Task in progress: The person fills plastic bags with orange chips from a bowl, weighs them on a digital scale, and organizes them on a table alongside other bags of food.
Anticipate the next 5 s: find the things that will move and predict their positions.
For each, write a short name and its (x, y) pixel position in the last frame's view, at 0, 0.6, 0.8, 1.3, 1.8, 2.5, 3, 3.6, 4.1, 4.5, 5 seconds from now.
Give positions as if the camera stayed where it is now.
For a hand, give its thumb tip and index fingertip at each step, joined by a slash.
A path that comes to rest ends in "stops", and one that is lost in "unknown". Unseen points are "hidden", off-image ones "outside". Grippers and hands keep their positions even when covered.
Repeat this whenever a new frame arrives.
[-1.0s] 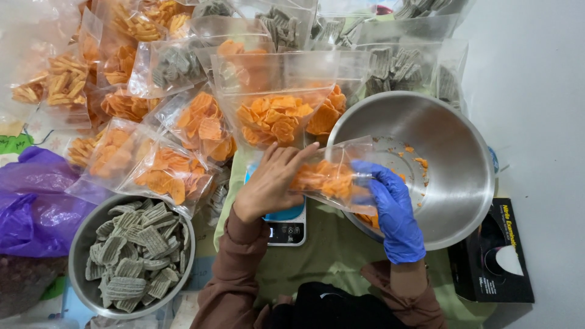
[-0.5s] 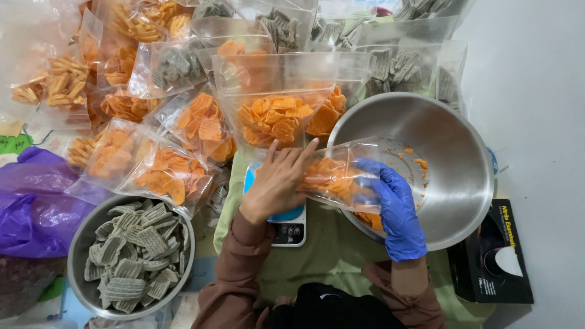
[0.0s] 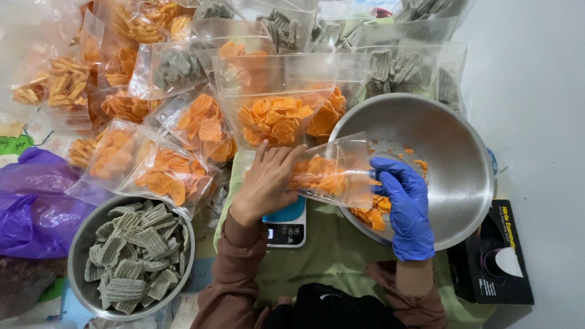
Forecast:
clear zip bag partly filled with orange chips: (324, 174) (322, 170) (322, 171) (322, 172) (318, 170) stops
handful of loose orange chips: (372, 212) (372, 212) (372, 212) (372, 212) (372, 212) (389, 170) (378, 189) (387, 205) (409, 182) (405, 185) (405, 202)
left hand: (289, 196)/(304, 151) (286, 195)/(298, 148) (286, 196)/(298, 148) (286, 195)/(299, 148) (284, 195)/(294, 147) stops
right hand: (380, 172)/(378, 161) (366, 183)/(378, 174) (364, 185)/(380, 178) (368, 184)/(375, 173) (368, 200)/(362, 192) (404, 171)/(409, 154) (351, 187)/(359, 146) (364, 219)/(354, 203) (395, 195)/(396, 174) (389, 193)/(391, 162) (396, 219)/(390, 182)

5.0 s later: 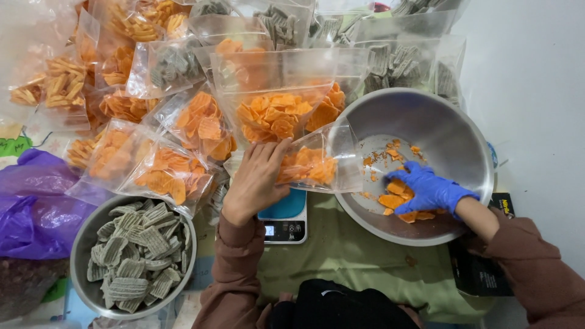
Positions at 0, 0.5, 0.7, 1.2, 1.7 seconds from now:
handful of loose orange chips: (404, 196) (418, 187) (427, 175) (409, 181) (408, 187)
right hand: (395, 213)/(389, 177) (395, 213)/(386, 201) (400, 207)/(397, 188) (400, 196)/(396, 158) (393, 201)/(392, 168)

